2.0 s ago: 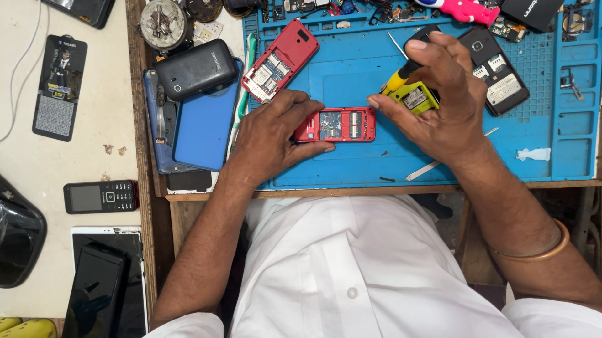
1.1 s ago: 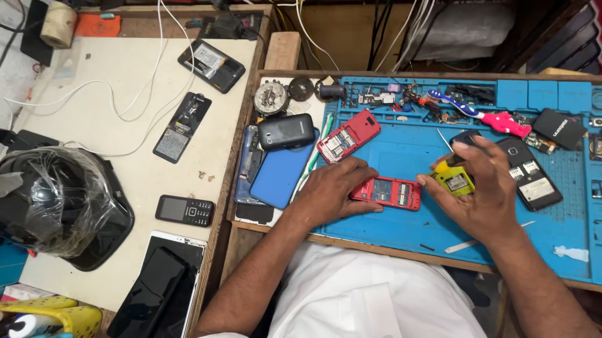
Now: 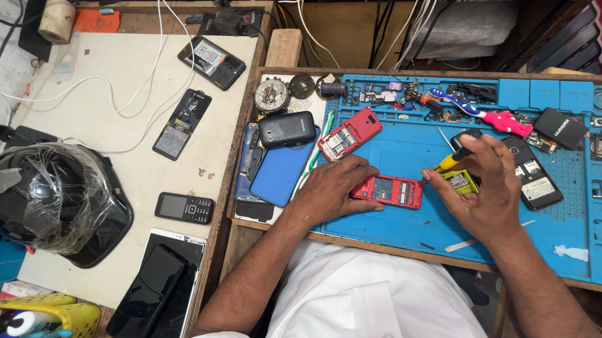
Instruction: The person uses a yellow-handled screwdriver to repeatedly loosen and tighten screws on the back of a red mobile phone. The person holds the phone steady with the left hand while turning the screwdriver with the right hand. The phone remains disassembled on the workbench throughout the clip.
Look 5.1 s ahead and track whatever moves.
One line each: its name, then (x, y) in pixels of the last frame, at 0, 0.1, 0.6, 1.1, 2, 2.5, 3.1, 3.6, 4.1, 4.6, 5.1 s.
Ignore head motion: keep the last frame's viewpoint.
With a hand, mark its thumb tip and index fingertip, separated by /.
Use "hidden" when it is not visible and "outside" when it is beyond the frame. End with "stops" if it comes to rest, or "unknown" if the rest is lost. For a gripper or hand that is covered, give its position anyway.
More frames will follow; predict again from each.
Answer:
yellow and black screwdriver: (448, 162) (445, 162) (443, 163) (444, 164) (447, 160) (447, 162) (442, 166) (449, 163) (453, 162) (444, 151) (461, 137)
red phone with exposed blue circuit board: (386, 191) (385, 189) (385, 188) (385, 188) (385, 189) (386, 189) (387, 187) (387, 189) (389, 187) (392, 178) (398, 169)
left hand: (379, 212)/(375, 173) (380, 212)/(375, 173) (380, 210)/(375, 171) (380, 211)/(375, 172) (380, 211)/(375, 172) (381, 209)/(376, 172) (382, 209)/(377, 171) (381, 209)/(377, 172) (384, 209)/(379, 171) (394, 198)/(382, 161) (398, 193)/(385, 155)
right hand: (430, 175)/(466, 140) (431, 179)/(459, 145) (427, 176)/(458, 146) (427, 175)/(457, 148) (427, 177)/(464, 141) (431, 173)/(461, 141) (429, 179)/(453, 152) (431, 179)/(460, 145) (435, 170)/(468, 138) (432, 161)/(457, 129) (448, 150)/(478, 116)

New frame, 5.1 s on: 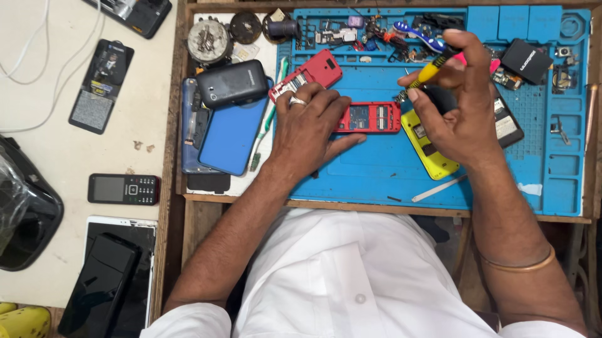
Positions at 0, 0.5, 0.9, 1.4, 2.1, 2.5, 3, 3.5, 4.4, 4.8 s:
yellow and black screwdriver: (428, 72) (430, 74) (425, 78) (418, 86) (415, 85) (421, 81) (411, 84) (458, 68) (444, 71) (423, 80)
right hand: (413, 90)/(447, 44) (410, 92)/(458, 35) (406, 99)/(442, 42) (398, 102)/(438, 54) (397, 104)/(433, 53) (401, 99)/(440, 48) (398, 102)/(433, 54) (431, 88)/(502, 33) (416, 91)/(478, 39) (403, 99)/(446, 50)

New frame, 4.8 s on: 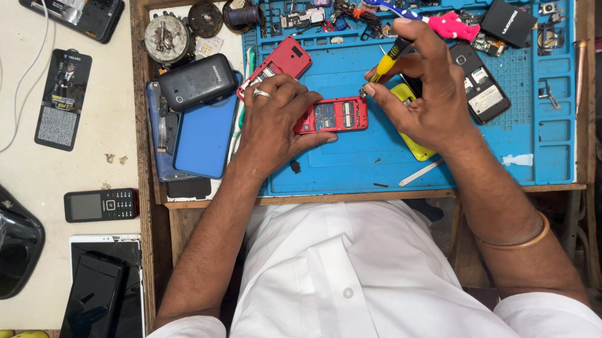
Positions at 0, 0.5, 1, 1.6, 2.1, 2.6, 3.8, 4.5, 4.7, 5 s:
yellow and black screwdriver: (386, 64) (379, 68) (376, 73) (375, 71) (378, 71) (379, 69) (373, 76) (407, 58) (410, 60) (405, 63)
right hand: (368, 85)/(403, 29) (366, 92)/(389, 38) (364, 96)/(385, 41) (364, 94)/(386, 36) (365, 91)/(387, 38) (363, 93)/(392, 37) (365, 87)/(396, 37) (391, 79)/(433, 19) (395, 81)/(434, 22) (389, 85)/(435, 19)

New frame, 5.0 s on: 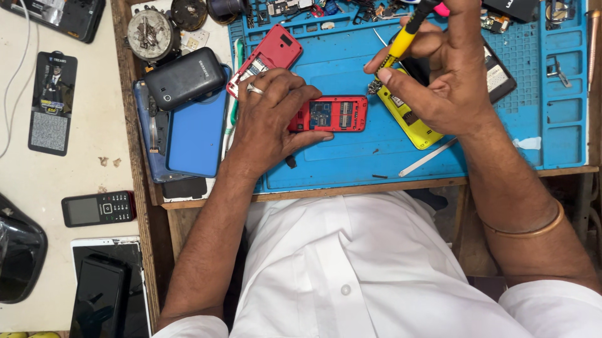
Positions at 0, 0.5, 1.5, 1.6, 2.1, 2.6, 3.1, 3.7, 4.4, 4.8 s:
yellow and black screwdriver: (402, 43) (392, 49) (371, 60) (370, 60) (368, 62) (373, 54) (369, 59) (373, 62) (395, 42) (385, 52)
right hand: (385, 68)/outside (377, 73)/(414, 1) (359, 83)/(387, 21) (359, 83)/(391, 22) (351, 86)/(380, 24) (363, 80)/(395, 18) (361, 82)/(383, 31) (358, 87)/(382, 29) (377, 71)/outside (369, 78)/(415, 4)

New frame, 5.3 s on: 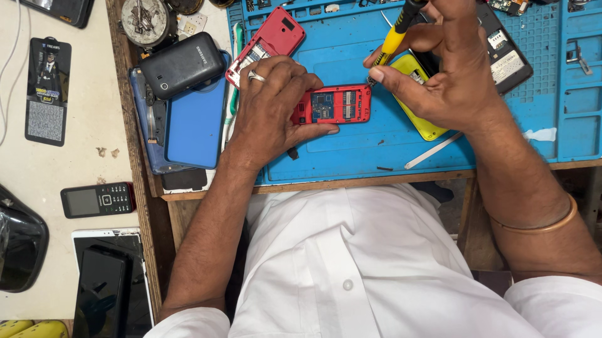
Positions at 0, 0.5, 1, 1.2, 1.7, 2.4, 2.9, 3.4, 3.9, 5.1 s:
yellow and black screwdriver: (393, 39) (400, 38) (393, 41) (392, 41) (386, 44) (383, 43) (381, 53) (407, 37) (397, 36) (390, 55)
left hand: (336, 140)/(318, 89) (335, 140)/(319, 91) (335, 141)/(317, 91) (335, 141)/(317, 91) (336, 142)/(318, 91) (341, 139)/(320, 91) (338, 140)/(321, 92) (338, 142)/(322, 93) (352, 139)/(336, 104) (354, 137)/(339, 86)
right hand: (375, 67)/outside (383, 68)/outside (373, 68)/outside (376, 68)/outside (375, 68)/(410, 0) (367, 78)/(402, 2) (369, 75)/(393, 15) (392, 64)/outside (380, 71)/outside (382, 85)/(410, 10)

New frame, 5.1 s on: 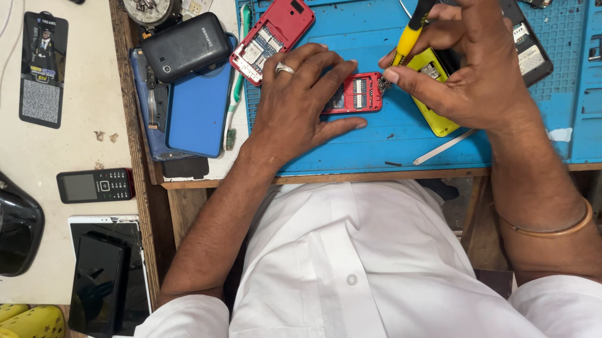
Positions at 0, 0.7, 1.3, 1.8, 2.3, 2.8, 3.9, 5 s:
yellow and black screwdriver: (408, 39) (435, 19) (434, 21) (431, 22) (432, 24) (433, 23) (378, 58) (360, 74)
red phone with exposed blue circuit board: (336, 96) (329, 84) (329, 90) (329, 93) (329, 94) (333, 88) (334, 87) (325, 89)
left hand: (362, 127)/(350, 71) (354, 110)/(340, 59) (356, 112)/(337, 61) (357, 116)/(339, 59) (323, 127)/(311, 77) (328, 113)/(318, 70) (332, 115)/(318, 69) (327, 122)/(310, 74)
right hand: (396, 72)/outside (416, 45)/outside (415, 44)/outside (411, 46)/outside (413, 48)/outside (417, 45)/outside (365, 77)/(398, 21) (349, 98)/(365, 50)

